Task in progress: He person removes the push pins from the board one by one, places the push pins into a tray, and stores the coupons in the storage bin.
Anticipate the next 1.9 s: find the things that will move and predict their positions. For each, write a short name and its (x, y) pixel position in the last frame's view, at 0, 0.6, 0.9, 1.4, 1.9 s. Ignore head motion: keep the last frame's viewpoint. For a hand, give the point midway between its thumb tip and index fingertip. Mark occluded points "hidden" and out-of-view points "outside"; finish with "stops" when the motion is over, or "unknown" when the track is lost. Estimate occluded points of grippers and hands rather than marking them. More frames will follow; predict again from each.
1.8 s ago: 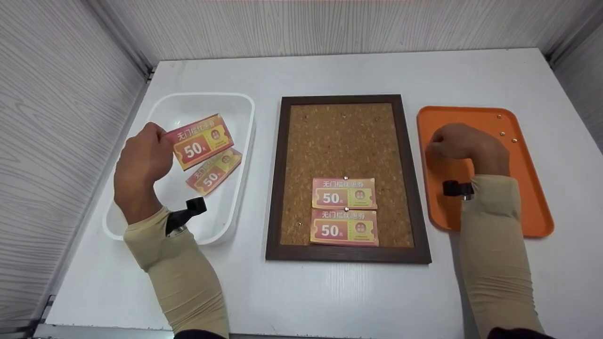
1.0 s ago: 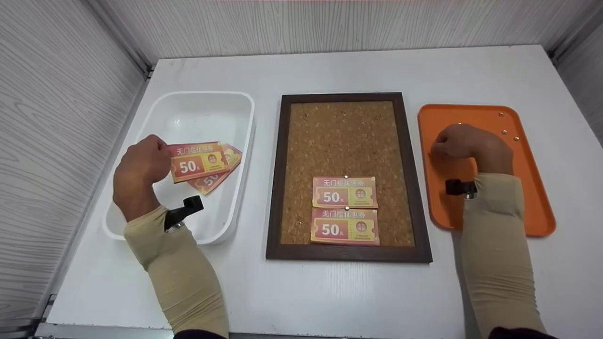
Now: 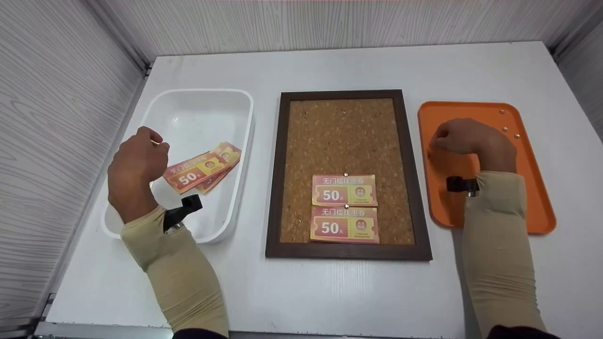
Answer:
left hand: (159, 139) (202, 126) (220, 110) (255, 105) (296, 120)
right hand: (426, 140) (415, 130) (409, 122) (392, 115) (375, 121)

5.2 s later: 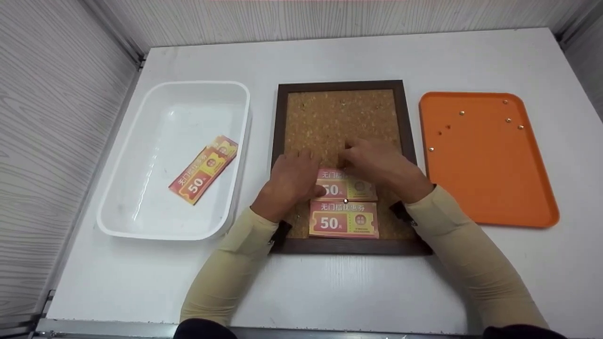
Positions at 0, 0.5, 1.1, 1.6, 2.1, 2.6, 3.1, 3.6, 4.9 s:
red and yellow coupon: (344, 185) (344, 185) (344, 185) (344, 185) (344, 185) (344, 185) (344, 185) (344, 185) (334, 158)
left hand: (316, 172) (315, 172) (316, 172) (316, 172) (316, 172) (315, 173) (316, 172) (312, 168) (305, 151)
right hand: (336, 166) (339, 165) (343, 163) (345, 162) (344, 163) (343, 163) (344, 164) (341, 160) (360, 137)

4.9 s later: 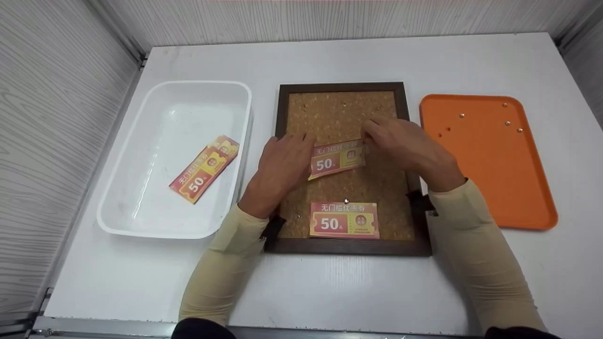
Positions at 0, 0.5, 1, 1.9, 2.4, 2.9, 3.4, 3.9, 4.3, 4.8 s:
red and yellow coupon: (335, 158) (335, 150) (327, 140) (292, 119) (274, 113) (253, 124) (227, 123) (210, 129) (201, 136) (201, 149)
left hand: (306, 152) (305, 143) (295, 131) (258, 116) (239, 113) (222, 112) (192, 113) (175, 115) (165, 121) (165, 135)
right hand: (361, 138) (370, 132) (378, 130) (388, 131) (395, 129) (405, 128) (418, 130) (421, 129) (427, 132) (428, 137)

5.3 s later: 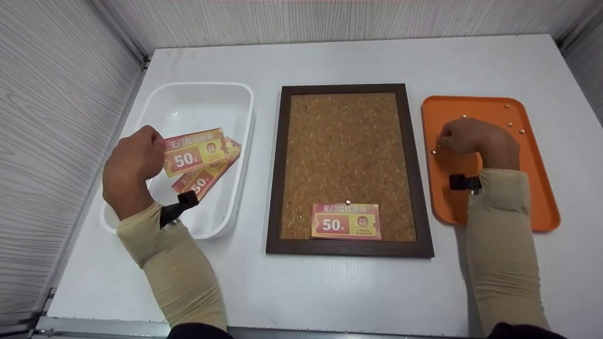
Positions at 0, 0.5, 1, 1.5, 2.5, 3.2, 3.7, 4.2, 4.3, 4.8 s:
red and yellow coupon: (195, 153) (190, 168) (192, 180) stops
left hand: (161, 140) (163, 137) (188, 125) (230, 110) (279, 108) (297, 119) (314, 138) (318, 159) (319, 161) (320, 177)
right hand: (433, 140) (433, 139) (433, 138) (427, 130) (386, 115) unknown

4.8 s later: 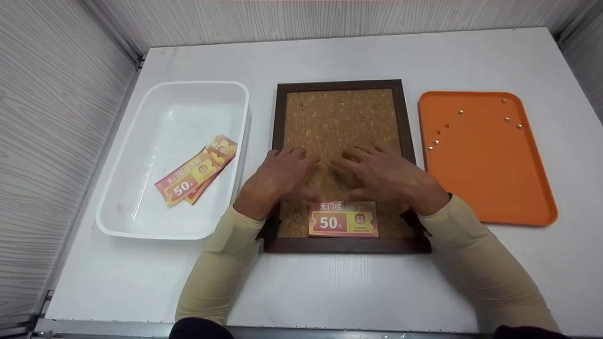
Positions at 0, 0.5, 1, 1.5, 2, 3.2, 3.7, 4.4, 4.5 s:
red and yellow coupon: (343, 218) (343, 218) (343, 218) (343, 218) (343, 218) (343, 219) (337, 206) (329, 190) (327, 189)
left hand: (317, 175) (312, 187) (311, 201) (307, 204) (310, 202) (311, 196) (306, 183) (302, 172) (300, 169)
right hand: (332, 176) (339, 193) (337, 199) (336, 196) (335, 195) (339, 191) (345, 179) (352, 172) (353, 171)

